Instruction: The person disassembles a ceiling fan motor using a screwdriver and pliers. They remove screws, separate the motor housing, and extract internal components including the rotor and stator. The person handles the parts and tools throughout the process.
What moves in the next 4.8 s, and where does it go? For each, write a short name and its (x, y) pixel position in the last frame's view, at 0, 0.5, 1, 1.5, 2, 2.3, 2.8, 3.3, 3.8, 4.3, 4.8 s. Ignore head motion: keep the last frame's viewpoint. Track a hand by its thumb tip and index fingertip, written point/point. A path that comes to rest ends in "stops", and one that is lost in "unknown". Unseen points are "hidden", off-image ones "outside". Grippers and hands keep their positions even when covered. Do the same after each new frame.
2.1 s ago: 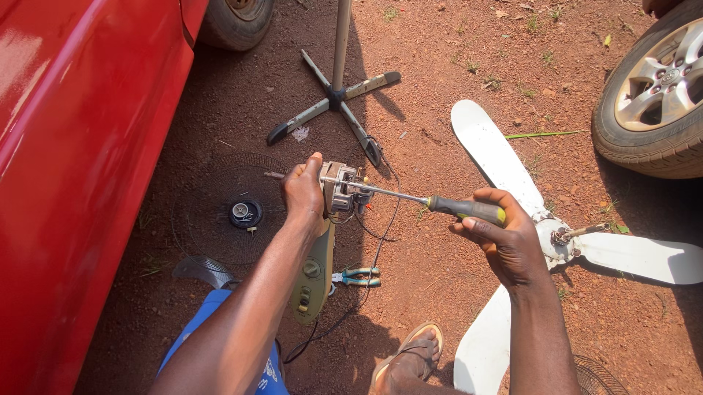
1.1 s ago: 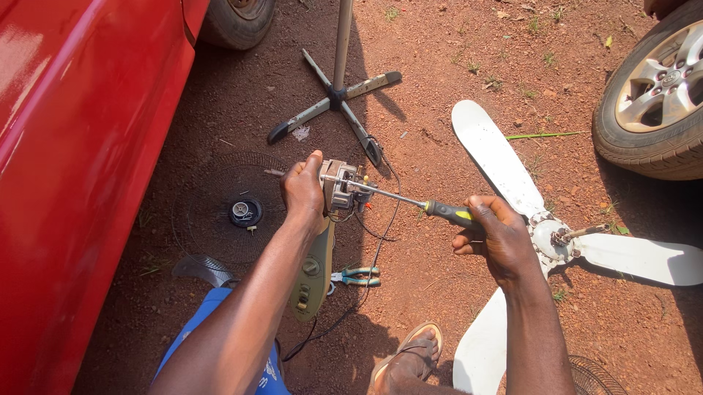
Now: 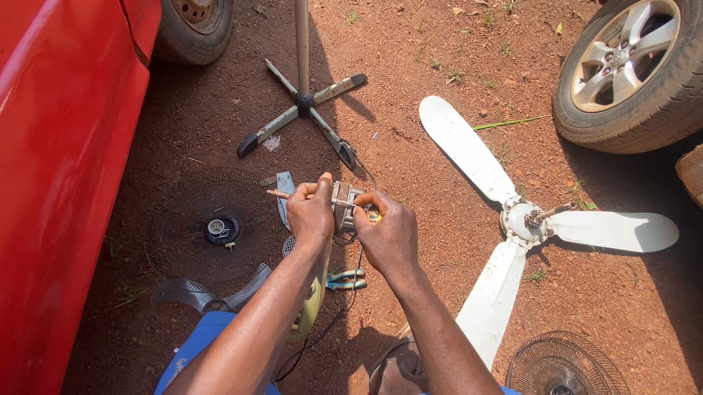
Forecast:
yellow and gray screwdriver: (373, 215) (390, 265) (365, 263) (332, 258) (282, 260) (269, 250) (271, 256) (337, 254) (374, 338) (392, 308) (405, 292)
fan motor body with green control column: (320, 269) (317, 267) (298, 253) (270, 257) (264, 309) (257, 310) (256, 306) (287, 260) (332, 312) (351, 281) (354, 260)
metal rear motor cover: (354, 203) (348, 208) (314, 192) (224, 201) (215, 303) (214, 306) (216, 305) (251, 236) (357, 242) (383, 231) (397, 216)
copper-wound stator: (341, 205) (333, 202) (291, 192) (207, 218) (213, 285) (213, 290) (215, 289) (235, 230) (335, 240) (360, 223) (372, 208)
long metal screw: (344, 203) (361, 202) (340, 205) (320, 213) (279, 225) (264, 229) (246, 234) stops
left hand: (326, 179)/(330, 196) (318, 172)/(323, 192) (268, 162)/(275, 178) (136, 202)/(192, 182) (163, 285)/(210, 265) (173, 289)/(218, 272) (178, 284)/(219, 269) (202, 216)/(241, 210) (301, 209)/(318, 227) (347, 205)/(358, 205) (358, 218)/(350, 178)
right hand: (363, 213)/(361, 206) (368, 214)/(368, 210) (361, 201)/(353, 201) (328, 197)/(323, 199) (260, 226)/(259, 230) (238, 233)/(245, 235) (250, 228)/(254, 226) (296, 219)/(299, 210) (344, 284)/(356, 262) (374, 246)/(382, 240) (396, 238)/(395, 204)

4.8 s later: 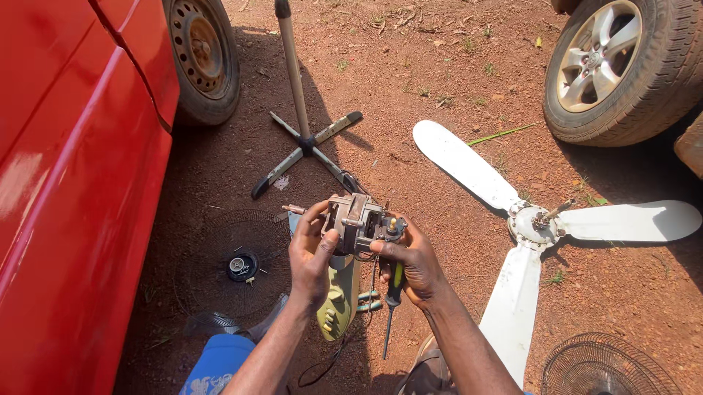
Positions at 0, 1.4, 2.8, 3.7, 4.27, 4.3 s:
yellow and gray screwdriver: (393, 296) (367, 302) (364, 292) (384, 286) stops
fan motor body with green control column: (343, 272) (324, 290) (331, 294) (342, 279) (350, 288) (350, 287)
metal rear motor cover: (376, 228) (348, 233) (347, 226) (376, 219) (385, 225) (384, 225)
copper-wound stator: (353, 224) (333, 233) (324, 232) (309, 229) (319, 245) (319, 246)
left hand: (338, 233)/(331, 201) (288, 210)/(312, 215) (289, 209)/(311, 215) (268, 208)/(311, 206) (276, 211)/(327, 217) (277, 212)/(327, 218)
right hand: (374, 246)/(377, 219) (359, 227)/(350, 235) (358, 226)/(359, 227) (409, 223)/(383, 231) (415, 218)/(375, 229) (415, 218)/(376, 229)

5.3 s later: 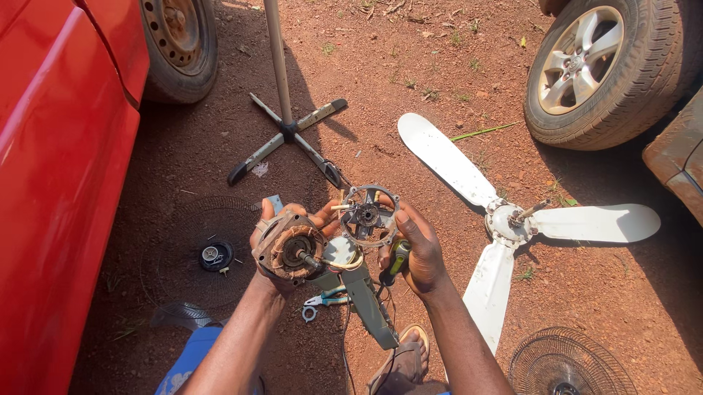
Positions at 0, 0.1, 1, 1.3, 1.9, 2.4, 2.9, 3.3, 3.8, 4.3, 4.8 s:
yellow and gray screwdriver: (388, 275) (389, 274) (394, 272) (407, 275) hidden hidden hidden hidden hidden (382, 334) (394, 345)
fan motor body with green control column: (351, 274) (353, 274) (351, 273) (352, 268) (354, 279) (352, 267) (346, 274) (340, 273) (337, 268) (344, 263) (348, 268)
metal rear motor cover: (368, 215) (369, 214) (358, 207) (355, 200) (364, 211) (357, 198) (353, 203) (351, 204) (349, 209) (364, 214) (367, 216)
copper-wound stator: (294, 249) (294, 249) (290, 249) (294, 242) (310, 247) (291, 230) (293, 228) (295, 220) (301, 209) (318, 195) (314, 199)
left hand: (263, 203)/(300, 218) (265, 200)/(303, 217) (253, 199)/(294, 216) (251, 196)/(296, 211) (263, 196)/(310, 213) (262, 204)/(280, 189) (271, 187)/(293, 189) (270, 187)/(281, 180) (281, 200)/(294, 189) (297, 207)/(305, 191) (301, 201)/(305, 195)
right hand: (402, 214)/(381, 201) (404, 214)/(381, 201) (397, 220)/(388, 205) (412, 224)/(401, 224) (346, 294)/(359, 277) (342, 281)/(359, 260) (328, 289)/(352, 273) (323, 286)/(342, 268) (322, 276)/(340, 267) (333, 274)/(344, 271) (335, 282)/(348, 276)

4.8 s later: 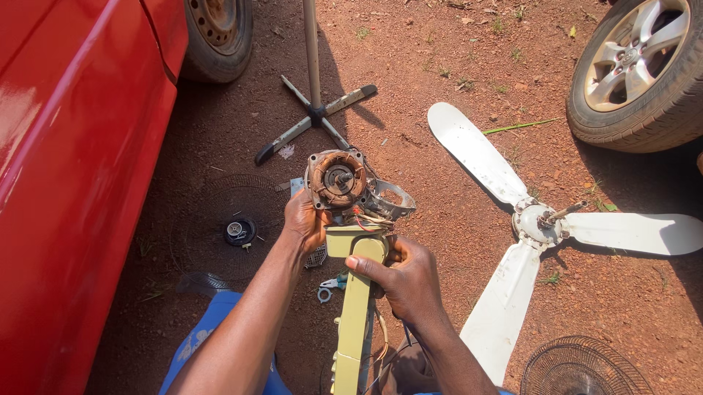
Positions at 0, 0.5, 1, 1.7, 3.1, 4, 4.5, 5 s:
yellow and gray screwdriver: (406, 328) (396, 318) (396, 329) hidden hidden hidden (451, 285) (503, 276)
fan motor body with green control column: (366, 250) (364, 248) (359, 252) (357, 244) (343, 269) (343, 256) (352, 247) (391, 269)
metal rear motor cover: (389, 200) (386, 201) (378, 203) (382, 193) (375, 253) (372, 281) (413, 256) (447, 270)
copper-wound stator: (337, 180) (335, 180) (328, 184) (331, 179) (360, 226) (362, 232) (412, 228) (448, 233)
left hand: (324, 181)/(329, 175) (317, 180)/(326, 171) (303, 185)/(322, 176) (270, 167)/(298, 159) (326, 194)/(342, 179) (333, 198)/(336, 180) (324, 207)/(319, 193) (377, 258)/(373, 282)
right hand: (352, 261)/(365, 257) (350, 258)/(361, 258) (345, 263)/(356, 259) (341, 252)/(358, 248) (377, 240)/(385, 210) (353, 251)/(385, 223) (402, 239)/(419, 207) (498, 212)/(499, 195)

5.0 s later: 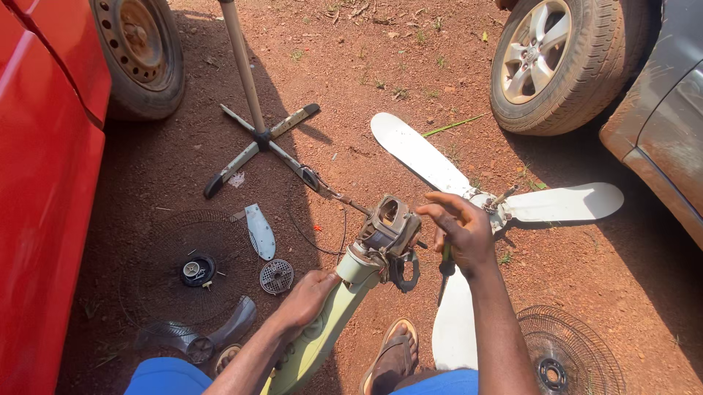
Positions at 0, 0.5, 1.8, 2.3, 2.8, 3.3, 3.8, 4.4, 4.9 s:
yellow and gray screwdriver: (447, 267) (363, 281) (318, 318) (327, 309) (338, 259) (325, 242) (313, 227) (318, 290) (316, 298)
fan motor body with green control column: (351, 280) (284, 224) (256, 250) (236, 251) (220, 256) (244, 286) (233, 280) (227, 256) (254, 260)
metal rear motor cover: (403, 270) (329, 205) (295, 261) (271, 275) (216, 295) (238, 293) (226, 294) (228, 331) (251, 323)
copper-wound stator: (403, 235) (272, 148) hidden (271, 196) (271, 196) (272, 194) (278, 184) (281, 212) (326, 215)
left hand: (337, 272)/(337, 295) (272, 222)/(292, 233) (243, 255)/(245, 226) (196, 211)/(240, 211) (188, 215)/(223, 219) (212, 244)/(238, 241) (197, 231)/(227, 231) (184, 197)/(233, 209) (218, 210)/(259, 222)
right hand: (431, 210)/(433, 194) (377, 217)/(368, 230) (291, 279)/(287, 244) (288, 305)/(270, 245) (316, 224)/(317, 227) (274, 215)/(295, 193) (292, 190)/(295, 198) (334, 218)/(300, 220) (385, 195)/(304, 201)

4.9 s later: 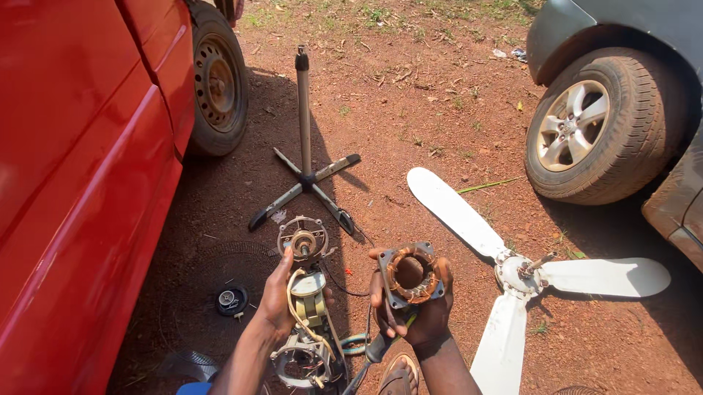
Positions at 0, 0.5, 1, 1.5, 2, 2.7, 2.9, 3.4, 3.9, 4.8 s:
yellow and gray screwdriver: (377, 348) (375, 311) (389, 321) (390, 322) (397, 315) (448, 305) (444, 311) (388, 324) (369, 329) (380, 333)
fan motor body with green control column: (309, 301) (313, 283) (327, 286) (334, 282) (334, 298) (357, 295) (354, 303) (382, 319) stops
metal rear motor cover: (301, 363) (303, 346) (313, 353) (307, 328) (329, 350) (364, 346) hidden hidden hidden hidden
copper-wound stator: (411, 274) (395, 226) (390, 254) (384, 253) (403, 245) (459, 224) (459, 223) (396, 241) (347, 265) (344, 262)
left hand: (286, 249)/(317, 265) (282, 237)/(316, 258) (290, 244)/(317, 248) (320, 255)/(319, 242) (310, 249)/(335, 256) (345, 262)/(345, 278) (343, 275)/(342, 285) (343, 235)/(374, 240) (321, 253)/(332, 255) (321, 241)/(332, 234)
right hand: (448, 258)/(371, 253) (421, 228)/(378, 233) (380, 264)/(383, 257) (373, 269)/(377, 257) (393, 259)/(395, 250) (472, 254)/(446, 266) (470, 255)/(442, 267) (419, 236)/(368, 244) (355, 251)/(361, 247) (353, 272)/(358, 270)

